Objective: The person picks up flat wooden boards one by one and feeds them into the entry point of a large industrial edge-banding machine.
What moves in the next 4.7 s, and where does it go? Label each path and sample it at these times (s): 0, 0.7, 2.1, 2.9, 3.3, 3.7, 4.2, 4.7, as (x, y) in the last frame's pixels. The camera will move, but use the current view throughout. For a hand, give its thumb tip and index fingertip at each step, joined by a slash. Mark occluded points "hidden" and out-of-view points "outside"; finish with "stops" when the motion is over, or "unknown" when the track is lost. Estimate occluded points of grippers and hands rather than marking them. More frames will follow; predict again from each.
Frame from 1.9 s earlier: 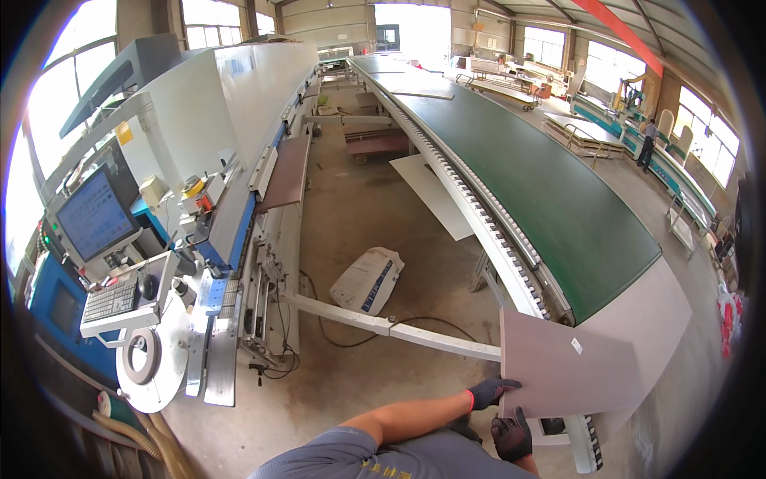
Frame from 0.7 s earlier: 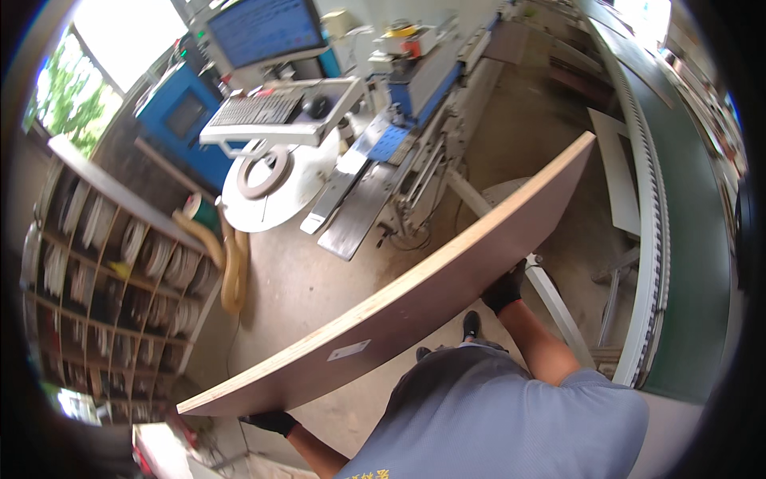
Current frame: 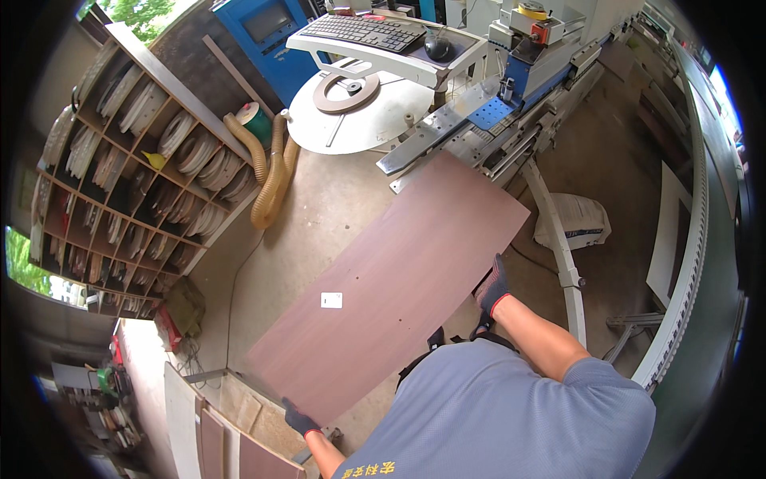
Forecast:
brown laminated wooden board: (389, 281) (428, 223) (530, 153) (542, 135) (728, 189) stops
left hand: (283, 399)/(293, 392) (328, 334)/(335, 335) (423, 265)/(426, 284) (484, 195)/(492, 207) (480, 202)/(479, 217) (419, 333)/(421, 325) (494, 361)/(487, 358) (504, 394)/(501, 389)
right hand: (496, 253)/(474, 250) (471, 239)/(469, 252) (533, 178)/(526, 186) (506, 398)/(512, 394) (521, 396)/(518, 399) (600, 396)/(597, 395) (611, 433)/(606, 433) (587, 448)/(581, 446)

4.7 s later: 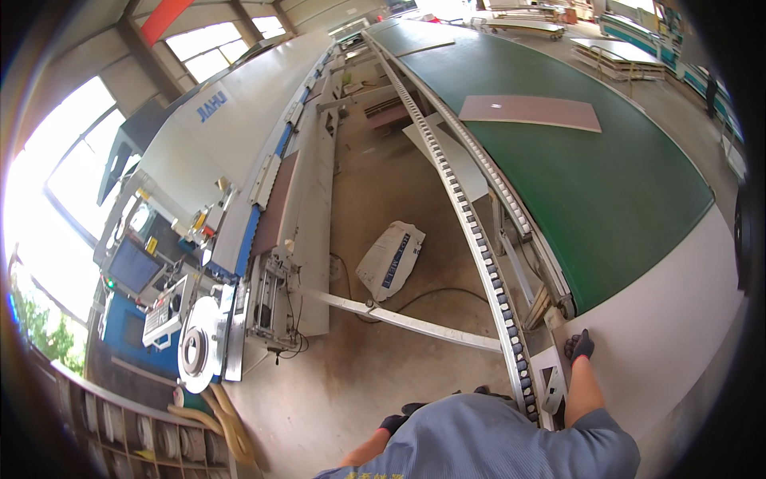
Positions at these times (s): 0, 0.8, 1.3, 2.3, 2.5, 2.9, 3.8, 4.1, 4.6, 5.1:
brown laminated wooden board: (530, 111) (530, 111) (530, 111) (530, 111) (530, 111) (530, 111) (655, 294) (658, 321) (568, 391) (467, 381)
left hand: (413, 415)/(415, 413) (419, 411)/(421, 410) (418, 412)/(418, 411) (418, 413)/(421, 409) (419, 413)/(422, 410) (422, 413)/(425, 411) (416, 412)/(416, 409) (454, 373)/(453, 375) (501, 399)/(512, 396) (372, 375)/(387, 375)
right hand: (586, 328)/(578, 337) (585, 322)/(578, 333) (584, 323)/(577, 334) (582, 324)/(575, 335) (581, 324)/(573, 335) (594, 316)/(588, 321) (608, 321)/(598, 313) (610, 347)/(604, 341) (504, 424)/(497, 415) (497, 429)/(485, 413)

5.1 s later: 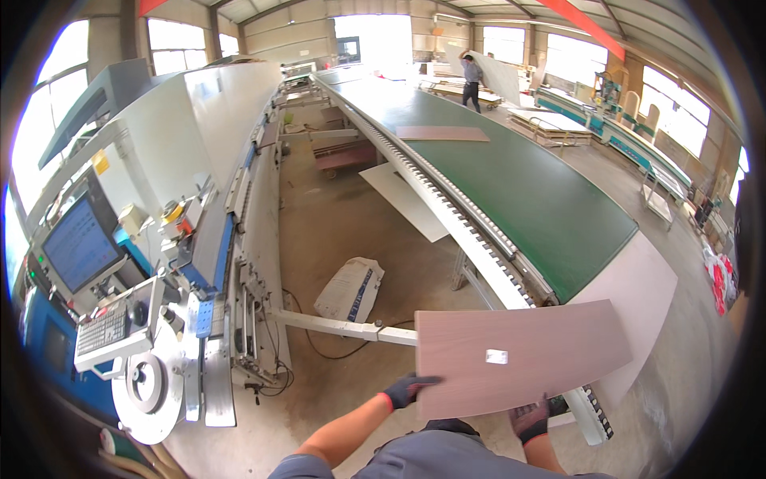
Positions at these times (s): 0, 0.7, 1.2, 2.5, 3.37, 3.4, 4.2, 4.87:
brown laminated wooden board: (522, 357) (262, 418) outside (229, 394) (241, 349) (241, 346) (245, 288) (261, 183)
left hand: (439, 377)/(444, 377) outside outside outside (270, 403)/(291, 401) (269, 400)/(290, 398) (267, 353)/(282, 355) (410, 453)/(405, 457)
right hand: (549, 393)/(530, 389) (382, 348)/(359, 359) (311, 401)/(302, 414) (272, 350)/(277, 353) (460, 370)/(463, 373) (461, 371)/(463, 374) (493, 371)/(493, 373) (566, 299)/(558, 299)

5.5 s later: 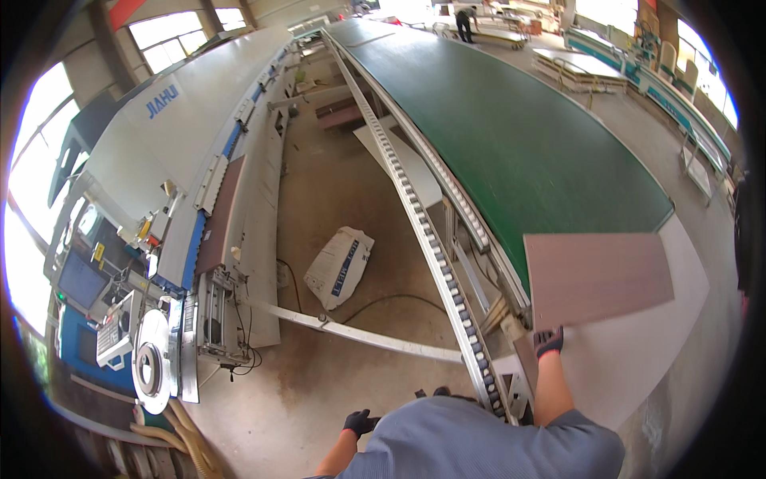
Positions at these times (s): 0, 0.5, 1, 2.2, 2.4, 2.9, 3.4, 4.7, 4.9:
brown laminated wooden board: (598, 277) (606, 306) (489, 394) (213, 392) (204, 427) (208, 433) (199, 407) (198, 342) (200, 326)
left hand: (368, 409)/(372, 412) (440, 357)/(440, 364) (443, 398)/(455, 393) outside outside outside outside (239, 412)/(255, 417) (236, 395)/(252, 399)
right hand: (562, 324)/(549, 323) (569, 349)/(561, 346) (452, 425)/(442, 414) (279, 353)/(271, 354) (254, 379)/(251, 384) (254, 403)/(269, 390) (240, 393)/(245, 378) (330, 373)/(331, 370) (406, 404)/(407, 395)

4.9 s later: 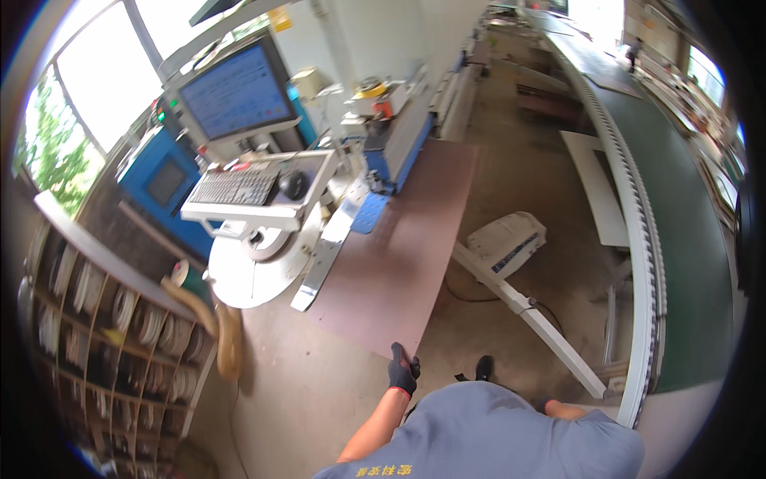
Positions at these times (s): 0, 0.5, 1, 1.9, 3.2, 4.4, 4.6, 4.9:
brown laminated wooden board: (401, 245) (415, 216) (727, 199) stops
left hand: (391, 344)/(406, 354) (409, 291)/(421, 301) (405, 402)/(401, 397) (504, 423)/(502, 417) (501, 424)/(490, 423) unknown
right hand: (527, 409)/(527, 401) (510, 413)/(514, 411) (546, 389)/(549, 386) (641, 394)/(634, 401) (642, 402)/(634, 408) stops

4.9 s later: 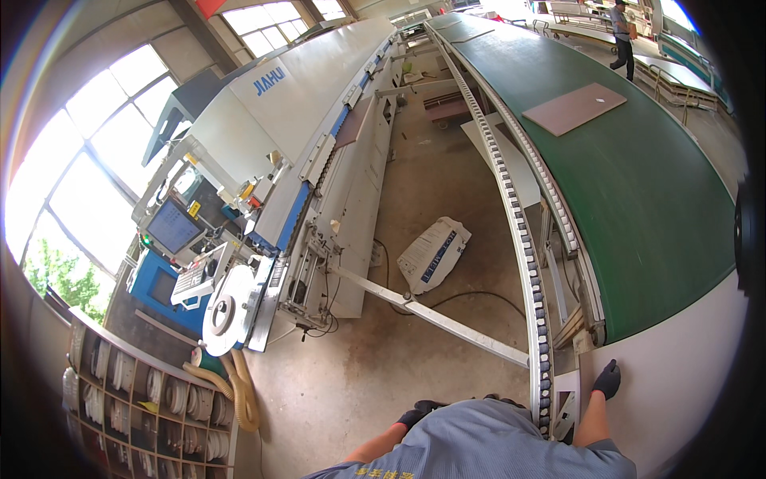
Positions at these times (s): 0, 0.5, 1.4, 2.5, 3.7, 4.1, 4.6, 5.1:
brown laminated wooden board: (576, 108) (576, 108) (576, 108) (576, 108) (666, 281) (610, 318) (573, 306) (420, 265)
right hand: (615, 359)/(609, 370) (615, 359)/(609, 369) (615, 359)/(609, 369) (639, 324)/(635, 332) (646, 352)/(642, 349) (563, 374)/(548, 367) (633, 348)/(628, 338) (531, 243)/(544, 221)

